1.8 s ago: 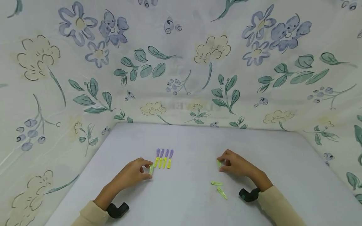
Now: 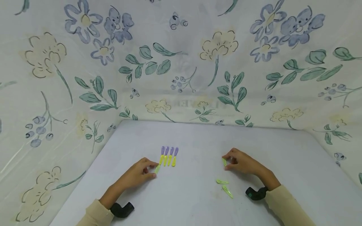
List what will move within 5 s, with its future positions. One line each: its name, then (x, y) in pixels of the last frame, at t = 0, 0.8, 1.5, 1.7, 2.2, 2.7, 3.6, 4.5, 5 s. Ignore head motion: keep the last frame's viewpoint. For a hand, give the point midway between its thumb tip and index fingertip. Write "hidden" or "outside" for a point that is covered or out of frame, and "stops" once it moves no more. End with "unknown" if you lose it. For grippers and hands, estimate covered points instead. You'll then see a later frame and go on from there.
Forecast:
light green hair clip: (225, 162) (216, 153) (175, 161) (170, 162) (167, 168) (163, 170) stops
right hand: (220, 164) (211, 155) (170, 164) (165, 165) (161, 171) (158, 173) (157, 174) (158, 170) (193, 166)

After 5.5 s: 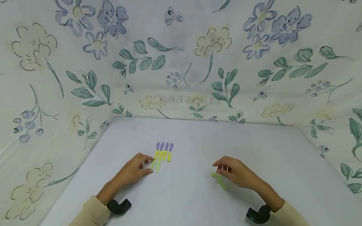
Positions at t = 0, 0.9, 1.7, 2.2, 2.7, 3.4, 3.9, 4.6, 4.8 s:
light green hair clip: (221, 183) (221, 183) (220, 187) (221, 184) (211, 177) (188, 169) (176, 165) (163, 164) (162, 163)
right hand: (212, 170) (218, 188) (215, 189) (216, 187) (206, 178) (184, 171) (171, 167) (158, 165) (158, 165)

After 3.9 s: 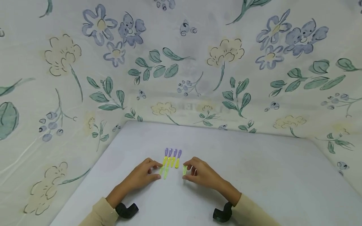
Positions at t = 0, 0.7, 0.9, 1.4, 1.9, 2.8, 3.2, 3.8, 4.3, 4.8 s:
light green hair clip: (185, 171) (172, 169) (171, 169) (171, 171) stops
right hand: (179, 172) (167, 170) (167, 170) (166, 173) (166, 174) (166, 174) (166, 174) (171, 172) (215, 177) (218, 188)

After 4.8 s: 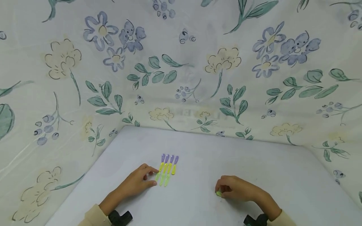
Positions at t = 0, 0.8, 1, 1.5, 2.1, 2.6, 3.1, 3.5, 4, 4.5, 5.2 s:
light green hair clip: (219, 194) (219, 188) (221, 192) (220, 191) (218, 185) (213, 182) (203, 173) (186, 174) (177, 176) (172, 177) (172, 178)
right hand: (216, 195) (213, 190) (216, 194) (216, 193) (214, 187) (209, 183) (198, 175) (181, 176) (172, 178) (167, 178) (168, 179)

